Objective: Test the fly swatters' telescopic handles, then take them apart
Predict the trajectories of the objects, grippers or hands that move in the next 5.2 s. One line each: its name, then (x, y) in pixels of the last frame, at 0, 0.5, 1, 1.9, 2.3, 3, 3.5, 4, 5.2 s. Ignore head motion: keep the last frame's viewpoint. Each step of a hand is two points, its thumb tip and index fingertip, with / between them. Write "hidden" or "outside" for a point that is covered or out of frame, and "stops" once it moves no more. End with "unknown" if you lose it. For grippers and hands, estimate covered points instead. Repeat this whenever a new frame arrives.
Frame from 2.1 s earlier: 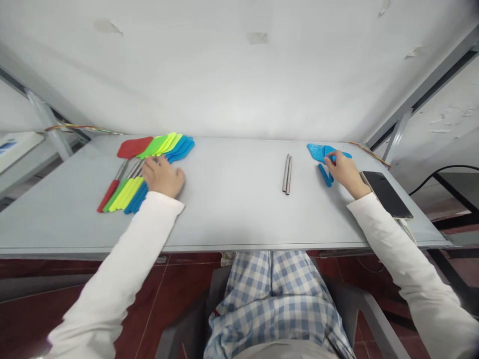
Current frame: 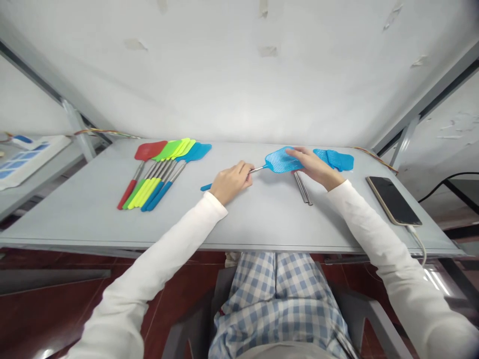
blue fly swatter head: (283, 161) (288, 160) (292, 161) (313, 150) (339, 145) (310, 157) stops
telescopic metal rod: (247, 173) (254, 170) (253, 170) (278, 186) (261, 176) (263, 172) (270, 164) (285, 153) (300, 139)
blue handle grip: (208, 186) (223, 177) (224, 177) (240, 226) (235, 229) (253, 211) (260, 198) (267, 173) (266, 173)
left hand: (249, 174)/(252, 169) (269, 170)/(264, 168) (267, 171)/(263, 170) (292, 179)/(282, 192) (266, 165)/(260, 176) (264, 165)/(267, 166) (270, 166)/(273, 168) (277, 169)/(279, 173) (268, 164)/(259, 176)
right hand: (287, 147)/(283, 152) (298, 159)/(296, 155) (301, 158)/(298, 157) (335, 103)/(321, 125) (354, 110)/(341, 129) (297, 145)/(299, 144) (277, 132)/(276, 144) (297, 137)/(291, 141) (319, 109)/(325, 121)

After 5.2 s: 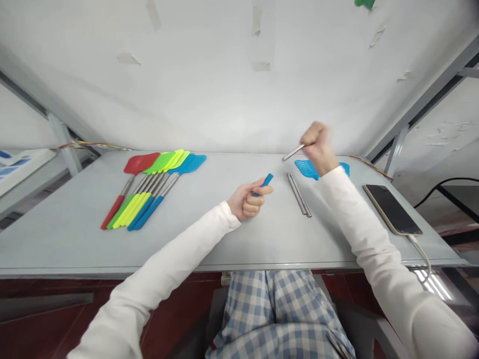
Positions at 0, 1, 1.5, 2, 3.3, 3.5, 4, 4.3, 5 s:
telescopic metal rod: (296, 151) (290, 180) (287, 195) stops
blue handle grip: (263, 186) (268, 180) (305, 175) (318, 185) hidden hidden hidden hidden hidden
blue fly swatter head: (195, 163) (195, 163) (195, 163) (197, 163) (282, 168) (286, 174) (286, 175) (284, 172) (296, 164)
telescopic metal rod: (171, 185) (171, 185) (171, 185) (162, 186) (240, 183) (243, 184) (242, 185) (241, 184) (262, 190)
blue handle grip: (150, 213) (150, 213) (150, 213) (143, 213) (209, 195) (211, 194) (209, 196) (208, 192) hidden
left hand: (265, 176)/(256, 188) (272, 189)/(264, 173) (205, 174)/(199, 163) (190, 179)/(183, 172) (256, 179)/(256, 177) (259, 182)/(258, 181) (260, 183)/(258, 182) (260, 182)/(257, 182) (280, 179)/(279, 188)
right hand: (314, 121)/(320, 132) (272, 177)/(272, 176) (302, 165)/(302, 158) (313, 183)/(312, 181) (304, 159)/(296, 166) (295, 164)/(289, 161) (301, 160)/(292, 162) (293, 171)/(295, 161) (308, 143)/(302, 156)

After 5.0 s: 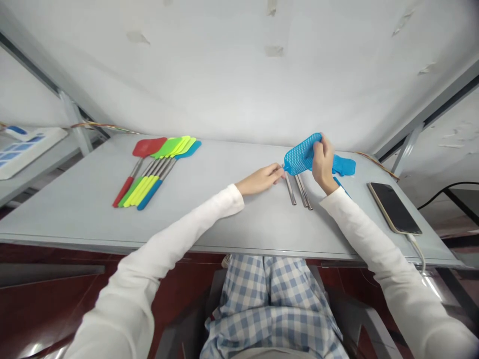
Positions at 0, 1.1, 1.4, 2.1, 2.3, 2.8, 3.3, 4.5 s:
blue fly swatter head: (302, 155) (323, 145) (311, 156) (316, 161) stops
telescopic metal rod: (266, 179) (256, 179) (256, 175) (263, 174) (266, 173) (285, 155) (297, 152) (299, 173)
blue handle grip: hidden (249, 222) (248, 211) (254, 206) (254, 207) (266, 189) (274, 171) (257, 166)
left hand: (285, 170)/(283, 179) (263, 158)/(257, 171) (262, 155)/(253, 168) (264, 154)/(271, 159) (263, 153)/(270, 160) (278, 165)/(285, 169) (283, 170)/(284, 173) (260, 164)/(262, 159)
right hand: (316, 135)/(309, 148) (318, 122)/(320, 138) (298, 143)/(305, 149) (262, 152)/(264, 160) (261, 144)/(264, 155) (302, 117)/(291, 142) (307, 125)/(297, 144) (301, 145)/(300, 150)

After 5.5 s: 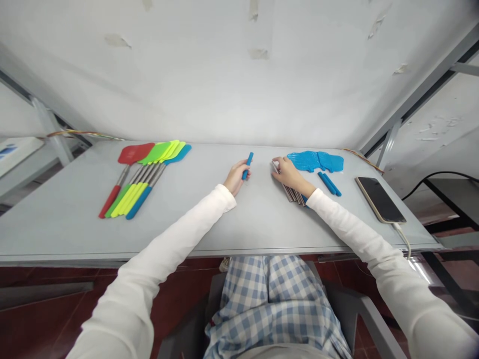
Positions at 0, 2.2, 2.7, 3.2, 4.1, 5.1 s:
blue handle grip: (248, 166) (321, 176) (324, 179) (327, 183) stops
blue fly swatter head: (183, 152) (183, 152) (199, 153) (213, 153) (283, 169) (283, 158)
telescopic metal rod: (158, 176) (158, 176) (171, 178) (183, 181) (242, 177) (243, 173)
blue handle grip: (139, 202) (139, 202) (149, 206) (159, 209) (210, 181) (209, 183)
left hand: (250, 167)/(253, 161) (177, 164)/(167, 160) unknown
right hand: (275, 172)/(272, 160) (320, 178)/(324, 169) (307, 167)/(308, 161) (294, 163)/(296, 162) (290, 158)/(294, 166) (287, 163)/(287, 165)

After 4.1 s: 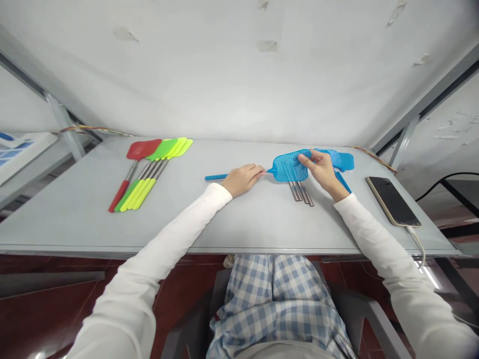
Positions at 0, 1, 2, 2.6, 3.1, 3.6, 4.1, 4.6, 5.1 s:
blue fly swatter head: (290, 167) (291, 156) (297, 155) (300, 151) (311, 149) (316, 154) (302, 152) (302, 138) (331, 142)
telescopic metal rod: (249, 175) (250, 170) (251, 172) (261, 180) (269, 184) (273, 207) (269, 200) (282, 205) (261, 193)
blue handle grip: (216, 177) (215, 180) (216, 181) hidden hidden (227, 265) (235, 247) (260, 267) (254, 242)
left hand: (264, 174)/(263, 175) (264, 172)/(264, 168) (264, 172)/(262, 173) (283, 171)/(281, 173) (287, 174)/(285, 180) (302, 179)/(293, 191) (289, 176)/(282, 182) (303, 174)/(287, 190) (267, 162)/(260, 173)
right hand: (298, 156)/(302, 164) (295, 160)/(294, 163) (301, 158)/(313, 166) (306, 133)/(315, 149) (320, 127)/(322, 143) (318, 127)/(318, 138) (299, 123)/(302, 140) (324, 106)/(309, 126) (325, 119)/(325, 136)

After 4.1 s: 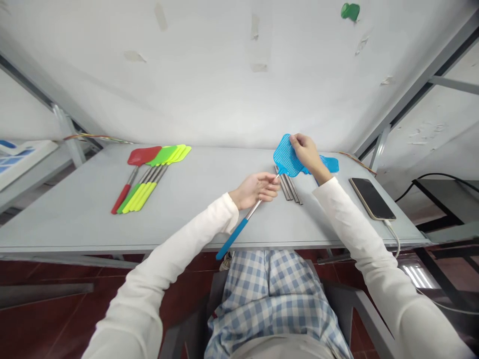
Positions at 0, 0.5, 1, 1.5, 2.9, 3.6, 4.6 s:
blue fly swatter head: (290, 156) (291, 144) (317, 148) (324, 160) hidden (317, 160) (317, 160)
telescopic metal rod: (262, 197) (274, 200) (255, 192) (252, 187) (279, 147) (271, 153) (315, 134)
blue handle grip: (232, 238) (255, 256) (249, 238) (249, 232) (265, 181) (258, 174) (260, 185)
left hand: (279, 176)/(273, 181) (290, 174)/(277, 189) (261, 166)/(254, 175) (255, 167)/(250, 174) (271, 173)/(275, 174) (264, 171)/(265, 172) (262, 175)/(255, 186)
right hand: (287, 132)/(290, 145) (308, 117)/(297, 134) (311, 128)/(313, 142) (315, 146)/(319, 154) (289, 119)/(286, 133) (281, 139)/(274, 145) (335, 108)/(341, 119)

